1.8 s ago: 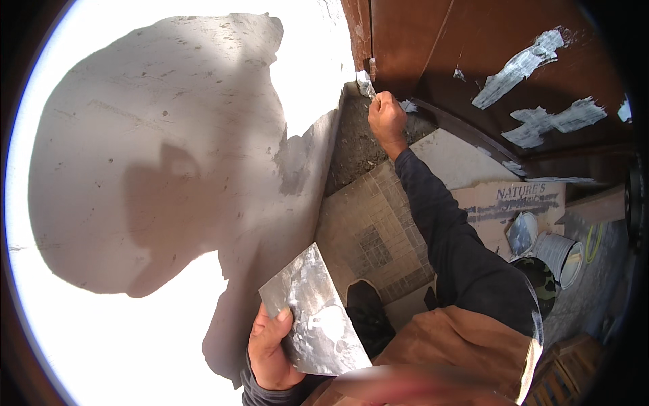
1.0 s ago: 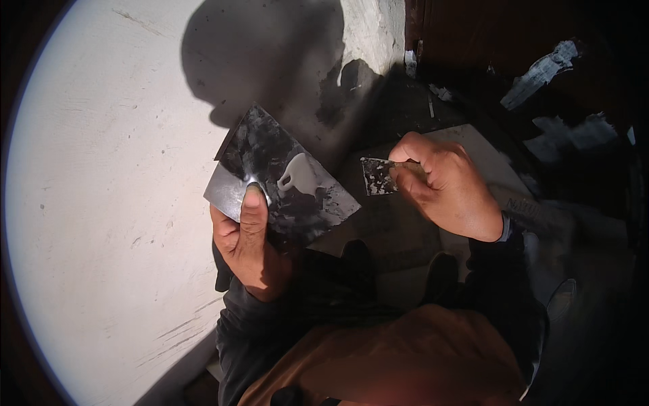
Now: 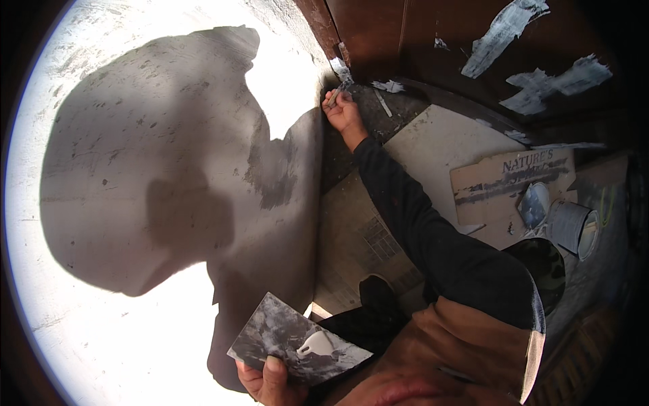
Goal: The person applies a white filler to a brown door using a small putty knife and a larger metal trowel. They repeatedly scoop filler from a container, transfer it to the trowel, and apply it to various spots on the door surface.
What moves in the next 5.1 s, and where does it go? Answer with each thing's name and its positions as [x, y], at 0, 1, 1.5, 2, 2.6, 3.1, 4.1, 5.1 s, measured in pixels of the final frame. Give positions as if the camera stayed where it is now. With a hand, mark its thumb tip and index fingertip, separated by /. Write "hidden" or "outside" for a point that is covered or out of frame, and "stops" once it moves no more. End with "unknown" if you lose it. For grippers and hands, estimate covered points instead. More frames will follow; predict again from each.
small putty knife: [339, 92] [338, 87] [333, 89] [338, 89] [339, 89] [366, 127] [414, 289] outside
large flat metal trowel blade: [294, 343] [305, 331] [311, 324] [309, 324] [308, 320] [308, 316] [300, 313] [365, 331]
right hand: [338, 90]/[338, 90] [339, 85]/[339, 83] [335, 89]/[331, 87] [336, 88]/[335, 85] [338, 92]/[338, 90] [366, 128]/[367, 125] [482, 265]/[392, 326] outside

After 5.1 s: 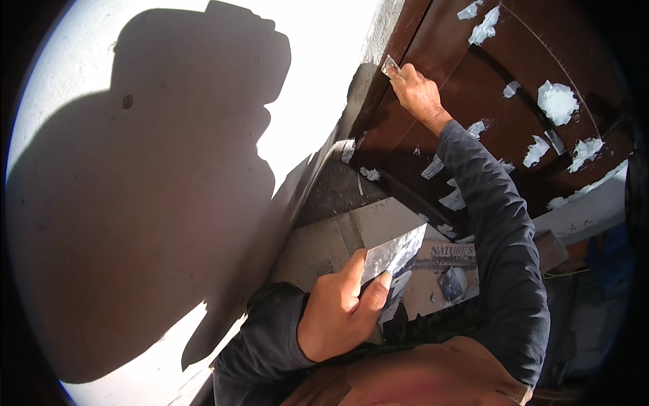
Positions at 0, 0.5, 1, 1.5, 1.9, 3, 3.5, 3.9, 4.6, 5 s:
small putty knife: [392, 69] [392, 72] [382, 92] [389, 69] [388, 69] [391, 79] [384, 86] [378, 88] [392, 82] [390, 78]
large flat metal trowel blade: [391, 266] [386, 260] [384, 259] [385, 260] [386, 257] [387, 259] [383, 256] [380, 254] [371, 247] [369, 245]
left hand: [386, 279]/[380, 263] [375, 278]/[377, 256] [375, 273]/[375, 255] [375, 272]/[375, 255] [377, 269]/[378, 252] [375, 274]/[379, 252] [373, 270]/[375, 249] [370, 267]/[369, 251] [364, 254]/[366, 232] [359, 252]/[360, 228]
right hand: [399, 84]/[391, 70] [396, 91]/[390, 75] [381, 105]/[384, 92] [385, 84]/[390, 69] [389, 84]/[390, 70] [393, 86]/[402, 87] [383, 90]/[391, 92] [380, 93]/[389, 95] [393, 86]/[401, 88] [392, 83]/[399, 88]

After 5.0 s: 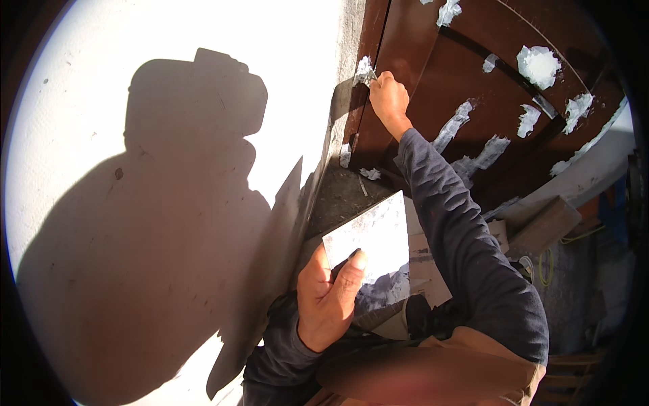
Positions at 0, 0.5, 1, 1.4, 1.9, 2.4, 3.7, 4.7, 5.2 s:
small putty knife: [370, 77] [384, 87] [385, 211] [369, 129] [365, 100] [364, 89] [359, 111] [364, 104] [358, 111]
large flat metal trowel blade: [370, 250] [351, 236] [340, 220] [367, 253] [360, 266] [361, 267] stops
left hand: [360, 259]/[359, 235] [332, 240]/[329, 216] [324, 233]/[310, 209] [358, 270]/[349, 248] [348, 285]/[341, 268] [349, 286]/[344, 274] [348, 292]/[341, 271] stops
right hand: [373, 82]/[381, 85] [386, 89]/[392, 94] [391, 207]/[408, 209] [375, 133]/[382, 132] [368, 103]/[374, 104] [371, 94]/[378, 94] [358, 113]/[363, 119] [368, 110]/[373, 111] [363, 114]/[369, 114]

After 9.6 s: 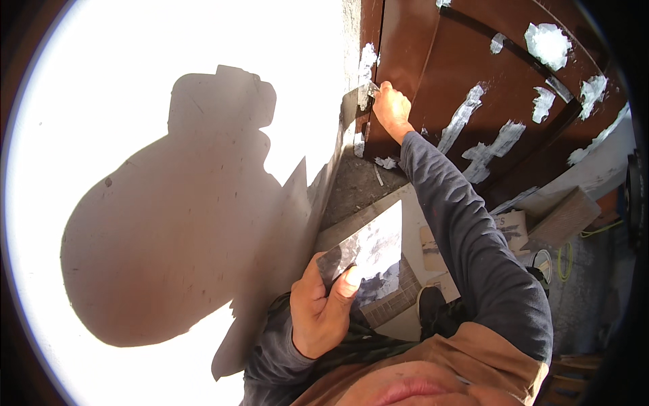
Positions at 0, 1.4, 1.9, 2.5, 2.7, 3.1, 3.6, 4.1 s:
small putty knife: [373, 90] [388, 60] [393, 74] [392, 118] [389, 87] [384, 68] [399, 112] [402, 183]
large flat metal trowel blade: [366, 255] [346, 236] [337, 235] [343, 217] [358, 216] [361, 212] [346, 208] [320, 200]
left hand: [353, 273]/[348, 253] [317, 234]/[321, 218] [308, 235]/[315, 216] [307, 217]/[323, 200] [322, 215]/[338, 198] [330, 206]/[344, 190] [317, 205]/[320, 189] [312, 210]/[302, 193]
right hand: [377, 93]/[383, 93] [385, 68]/[390, 69] [389, 82]/[391, 81] [406, 131]/[394, 109] [391, 95]/[390, 86] [381, 69]/[384, 79] [399, 107]/[400, 119] [406, 189]/[410, 195]

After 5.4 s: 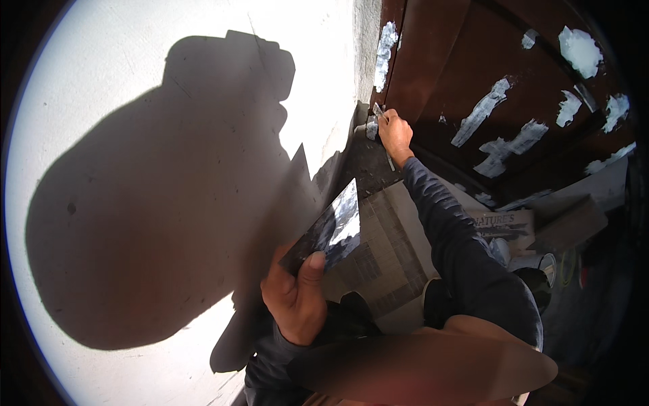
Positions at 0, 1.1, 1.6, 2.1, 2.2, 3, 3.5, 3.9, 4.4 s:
small putty knife: [379, 112] [381, 97] [382, 93] [379, 214] [366, 216] [379, 115] [377, 114] [375, 116] [383, 129]
large flat metal trowel blade: [328, 229] [332, 235] [331, 231] [315, 220] [323, 224] [354, 242] [358, 246] [357, 245] [326, 227]
left hand: [317, 254]/[309, 242] [322, 259]/[314, 245] [320, 256]/[313, 243] [313, 241]/[306, 227] [319, 245]/[309, 228] [343, 265]/[338, 246] [344, 270]/[340, 250] [343, 270]/[339, 250] [322, 249]/[317, 242]
right hand: [382, 116]/[386, 118] [383, 99]/[389, 100] [388, 96]/[393, 97] [382, 222]/[391, 216] [375, 218]/[386, 216] [381, 119]/[386, 121] [381, 118]/[386, 120] [380, 119]/[385, 120] [390, 134]/[393, 129]

